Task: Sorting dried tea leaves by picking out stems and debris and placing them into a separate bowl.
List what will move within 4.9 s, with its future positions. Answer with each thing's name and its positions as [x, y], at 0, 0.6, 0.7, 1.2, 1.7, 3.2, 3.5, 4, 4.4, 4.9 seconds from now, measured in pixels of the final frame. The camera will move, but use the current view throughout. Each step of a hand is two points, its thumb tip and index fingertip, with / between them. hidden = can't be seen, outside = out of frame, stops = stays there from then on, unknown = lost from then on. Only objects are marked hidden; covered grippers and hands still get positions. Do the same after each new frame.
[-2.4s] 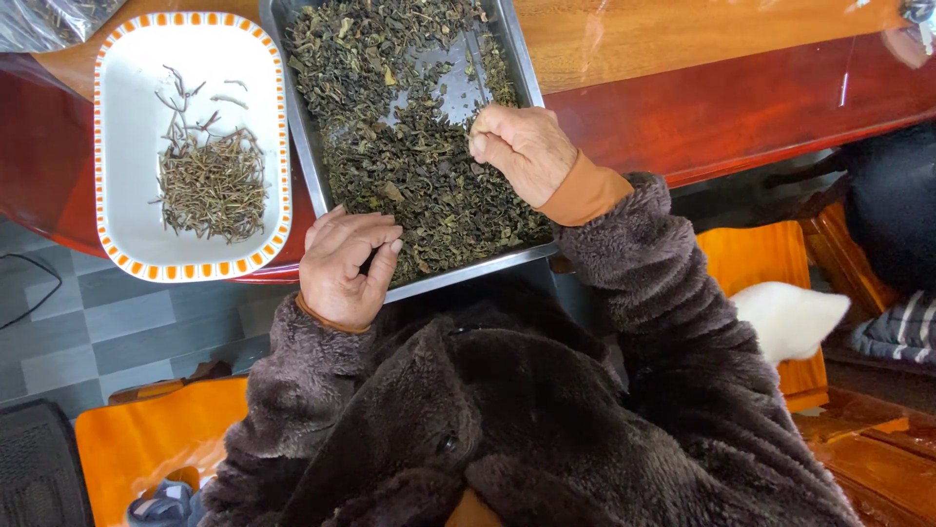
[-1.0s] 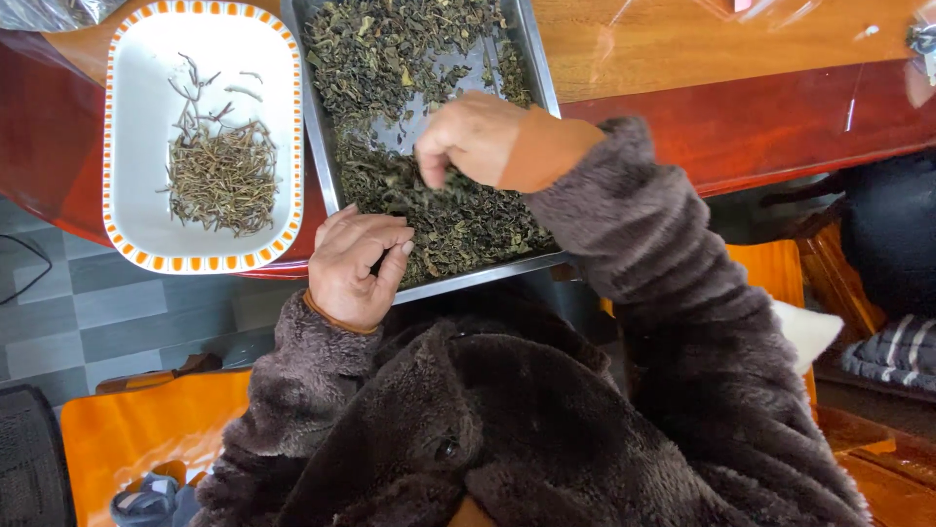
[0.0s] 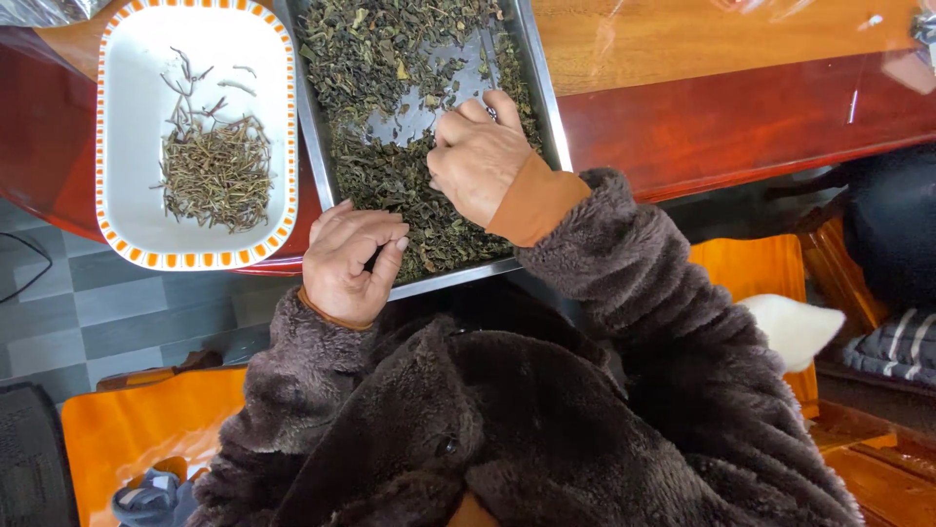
dried tea leaf with stem: hidden [449, 145] [451, 143] [450, 160] [424, 204] hidden hidden hidden hidden hidden
thin tea stem: hidden hidden hidden hidden hidden hidden [514, 173] [453, 221] [445, 220] [439, 221]
left hand: [401, 237]/[406, 234] [400, 237]/[404, 231] [400, 237]/[403, 232] [405, 221]/[407, 220] [428, 214]/[423, 209] [332, 219]/[334, 225] [370, 221]/[370, 228] [453, 224]/[443, 217] [446, 222]/[436, 226] [433, 216]/[425, 225]
right hand: [434, 182]/[453, 175] [446, 148]/[453, 150] [451, 147]/[456, 147] [458, 145]/[449, 146] [430, 193]/[427, 195] [519, 183]/[518, 188] [515, 174]/[514, 175] [460, 214]/[456, 218] [454, 216]/[452, 220] [446, 221]/[452, 219]

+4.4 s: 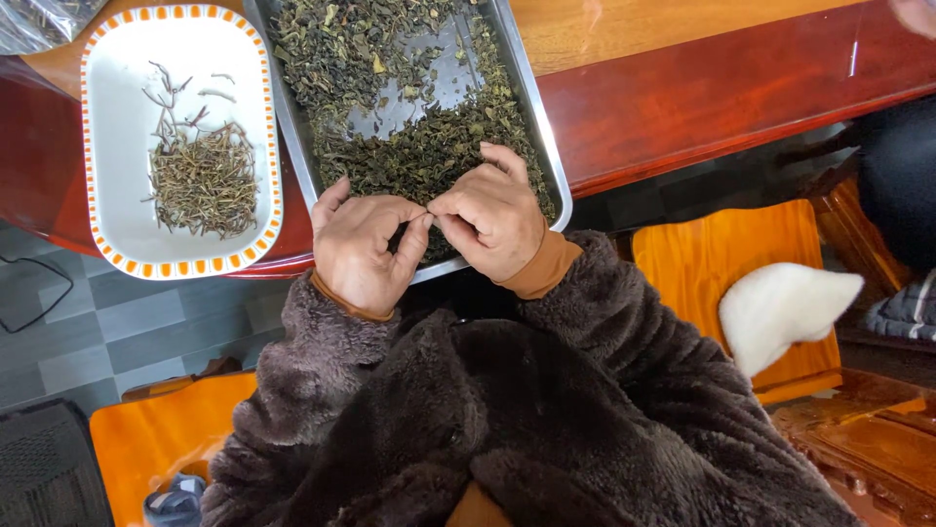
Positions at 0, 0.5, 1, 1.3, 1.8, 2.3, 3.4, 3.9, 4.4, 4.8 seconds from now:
small dried tea sprig: hidden hidden hidden hidden [405, 6] [442, 7] [413, 112] [376, 178] hidden hidden
left hand: [428, 215]/[418, 220] [415, 211]/[408, 220] [296, 188]/[309, 200] [166, 192]/[173, 187] [199, 193]/[197, 179] [261, 229]/[281, 225] [325, 203]/[335, 190] [377, 180]/[374, 180] [293, 166]/[305, 169] [142, 164]/[132, 170]
right hand: [435, 208]/[434, 213] [428, 214]/[433, 212] [470, 170]/[471, 172] [487, 64]/[486, 75] [404, 14]/outside [449, 5]/[458, 16] [419, 104]/[414, 113] [380, 169]/[380, 177] [403, 97]/[411, 94] [460, 27]/[459, 22]

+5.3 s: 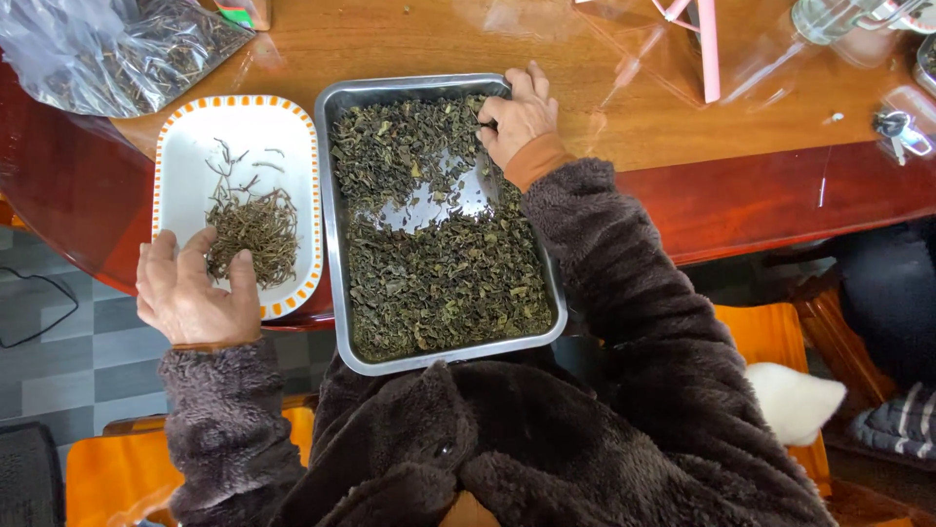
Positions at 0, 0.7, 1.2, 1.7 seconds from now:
left hand: [248, 259]/[211, 233] [261, 262]/[228, 233] [263, 258]/[237, 232] [353, 231]/[347, 222]
right hand: [483, 131]/[485, 124] [470, 160]/[444, 138] [456, 166]/[463, 171] [450, 176]/[458, 179]

